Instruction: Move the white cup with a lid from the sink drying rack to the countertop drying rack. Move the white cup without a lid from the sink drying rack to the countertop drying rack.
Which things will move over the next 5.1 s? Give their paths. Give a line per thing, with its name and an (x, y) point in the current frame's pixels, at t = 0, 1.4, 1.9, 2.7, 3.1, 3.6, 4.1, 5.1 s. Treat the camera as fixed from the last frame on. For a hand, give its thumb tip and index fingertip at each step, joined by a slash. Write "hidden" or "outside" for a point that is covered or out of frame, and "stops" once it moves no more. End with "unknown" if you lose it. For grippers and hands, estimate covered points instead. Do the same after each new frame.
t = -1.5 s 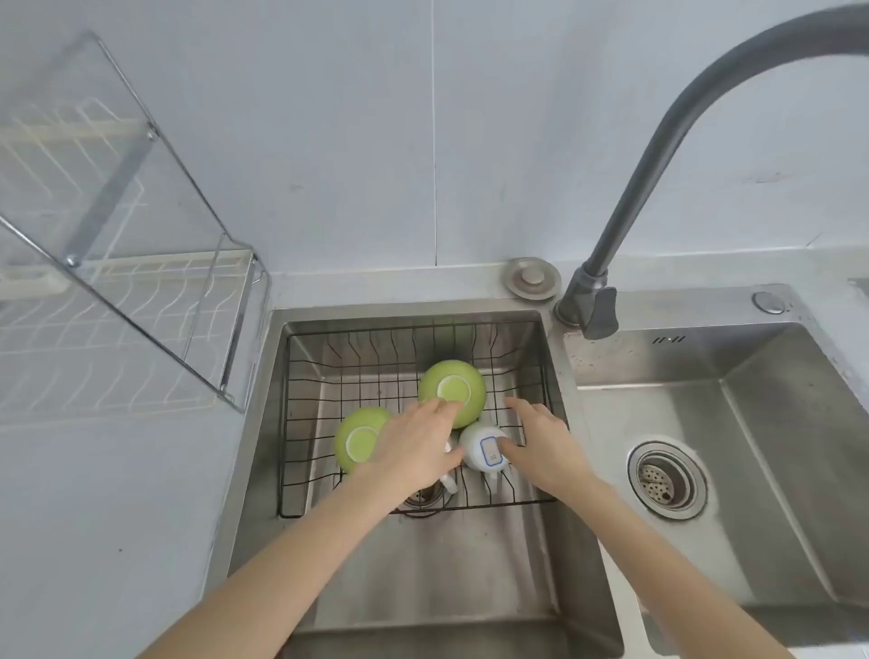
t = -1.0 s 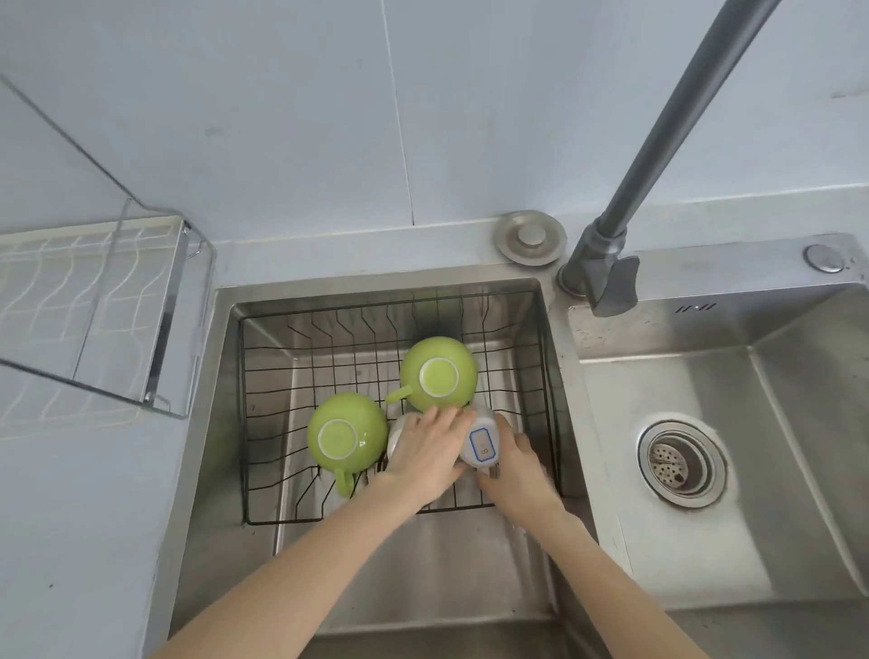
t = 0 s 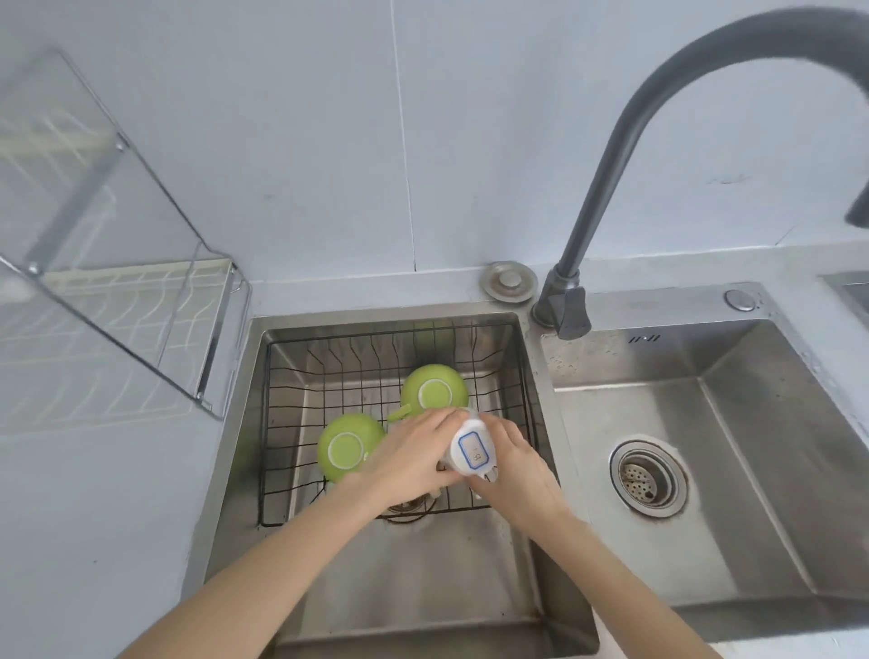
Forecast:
white cup with blue label: (470, 448) outside outside (11, 210) (28, 219) stops
left hand: (472, 466)/(473, 409) outside outside outside outside outside (230, 348)/(222, 246) (397, 481)/(401, 423)
right hand: (460, 468)/(472, 410) outside outside outside outside outside (334, 356)/(320, 262) (417, 479)/(420, 426)

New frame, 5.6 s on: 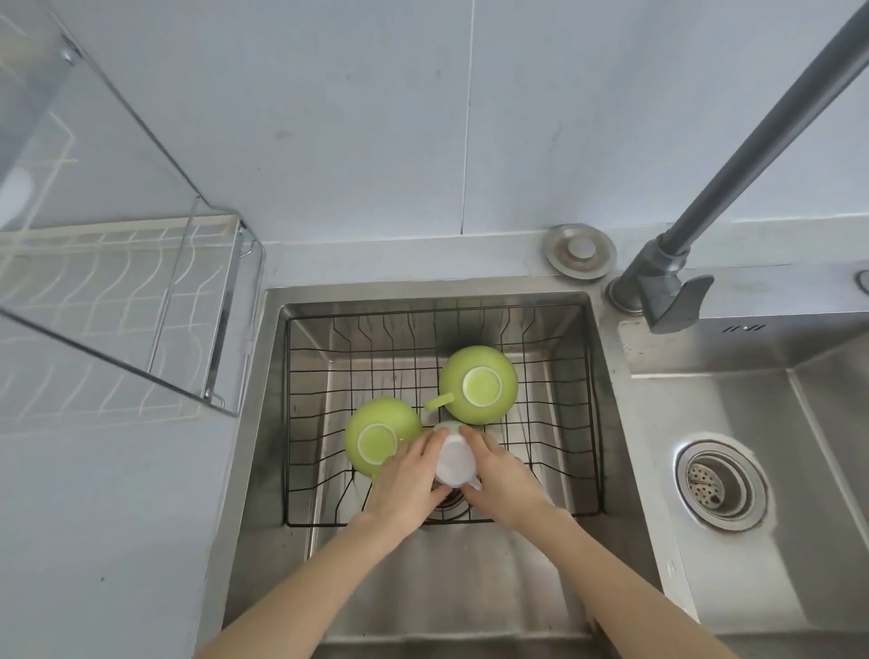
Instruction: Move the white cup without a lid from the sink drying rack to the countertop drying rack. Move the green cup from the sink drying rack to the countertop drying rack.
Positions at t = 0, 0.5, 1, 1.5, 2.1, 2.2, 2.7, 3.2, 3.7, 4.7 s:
plain white cup: (454, 457) (446, 457) (269, 531) outside hidden hidden outside outside outside outside
left hand: (452, 476)/(446, 419) (439, 489)/(439, 410) (276, 621)/(238, 453) outside unknown
right hand: (464, 480)/(461, 421) (447, 495)/(450, 419) (255, 586)/(266, 450) outside unknown

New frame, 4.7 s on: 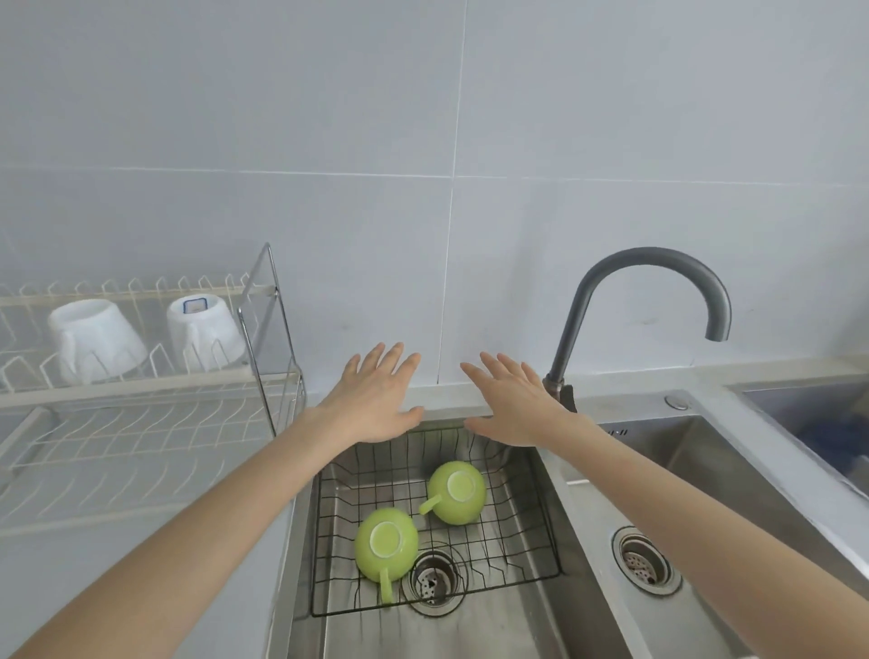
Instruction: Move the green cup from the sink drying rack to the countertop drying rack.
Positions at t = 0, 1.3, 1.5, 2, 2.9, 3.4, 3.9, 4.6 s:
green cup: (456, 492) (459, 488) (458, 492) (459, 490) (321, 544) (185, 527) (203, 447) (223, 452)
left hand: (421, 402)/(417, 345) (459, 481)/(437, 468) (457, 483)/(435, 467) (458, 483)/(435, 467) (300, 597)/(273, 513) (168, 577)/(146, 490) (186, 480)/(177, 426) (211, 476)/(200, 443)
right hand: (465, 416)/(459, 356) (467, 496)/(477, 489) (464, 490)/(479, 491) (470, 480)/(481, 470) (300, 545)/(352, 486) (141, 552)/(228, 466) (172, 451)/(233, 400) (197, 452)/(246, 408)

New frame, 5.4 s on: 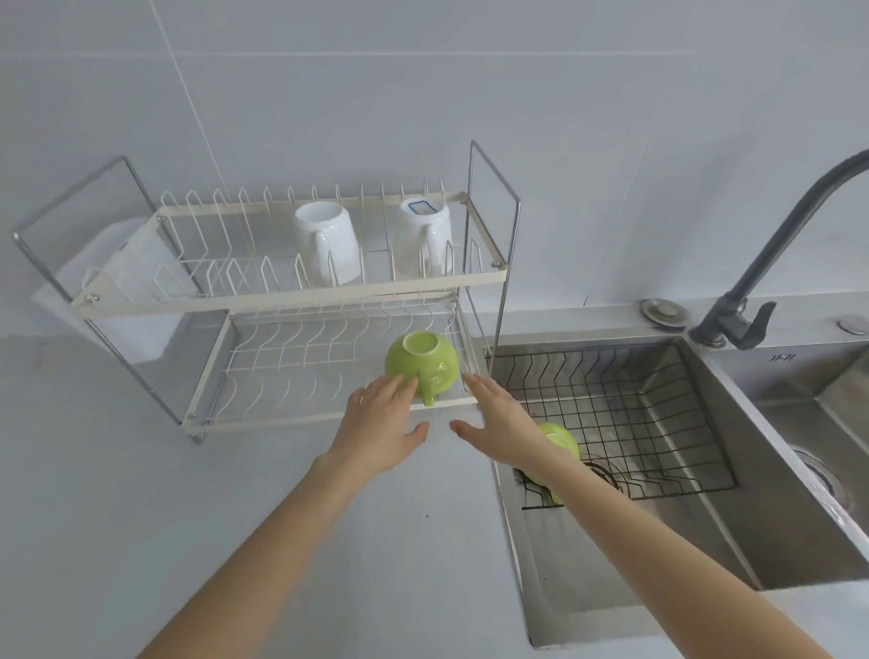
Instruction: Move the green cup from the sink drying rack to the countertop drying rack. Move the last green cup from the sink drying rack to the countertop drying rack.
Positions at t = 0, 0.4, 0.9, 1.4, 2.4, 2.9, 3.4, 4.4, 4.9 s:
green cup: (551, 451) (551, 451) (551, 451) (549, 451) (556, 440) (584, 433) (515, 456) (335, 374) (330, 374)
left hand: (428, 415)/(415, 368) (499, 465)/(490, 417) (568, 444)/(550, 406) (565, 442)/(543, 427) (561, 431)/(534, 408) (593, 447)/(570, 390) (529, 504)/(486, 412) (327, 402)/(301, 340) (320, 395)/(300, 346)
right hand: (449, 418)/(463, 366) (530, 467)/(538, 416) (589, 448)/(587, 407) (583, 451)/(579, 428) (583, 432)/(585, 420) (621, 417)/(609, 410) (539, 450)/(542, 431) (325, 370)/(360, 339) (322, 364)/(353, 347)

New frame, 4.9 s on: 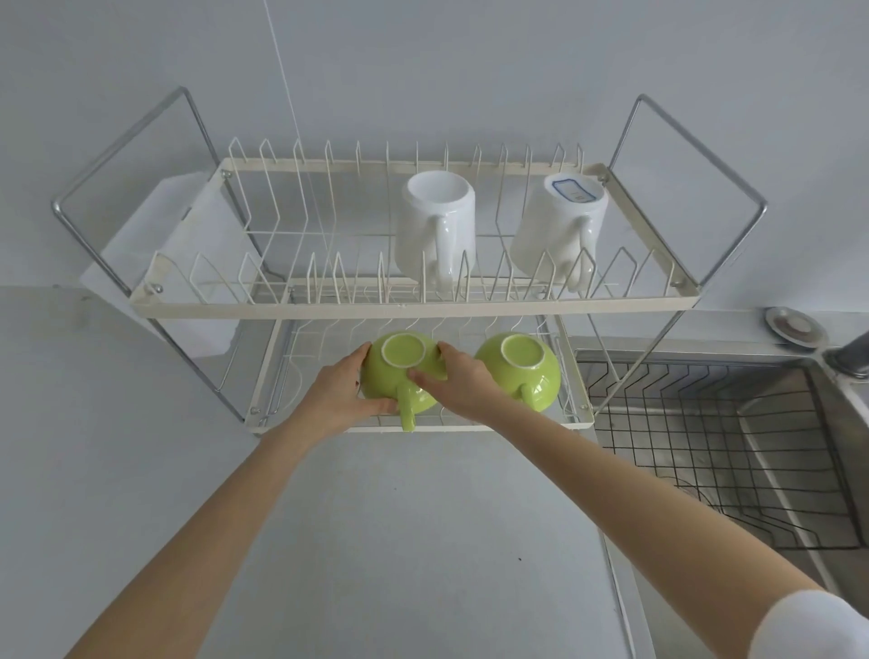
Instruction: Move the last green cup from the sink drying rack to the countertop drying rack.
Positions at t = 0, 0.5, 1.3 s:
green cup: (405, 371) (410, 366) (437, 369)
left hand: (404, 406)/(378, 339) (398, 379)/(379, 320) (443, 384)/(415, 325)
right hand: (409, 370)/(438, 345) (482, 366)/(480, 324) (504, 385)/(519, 330)

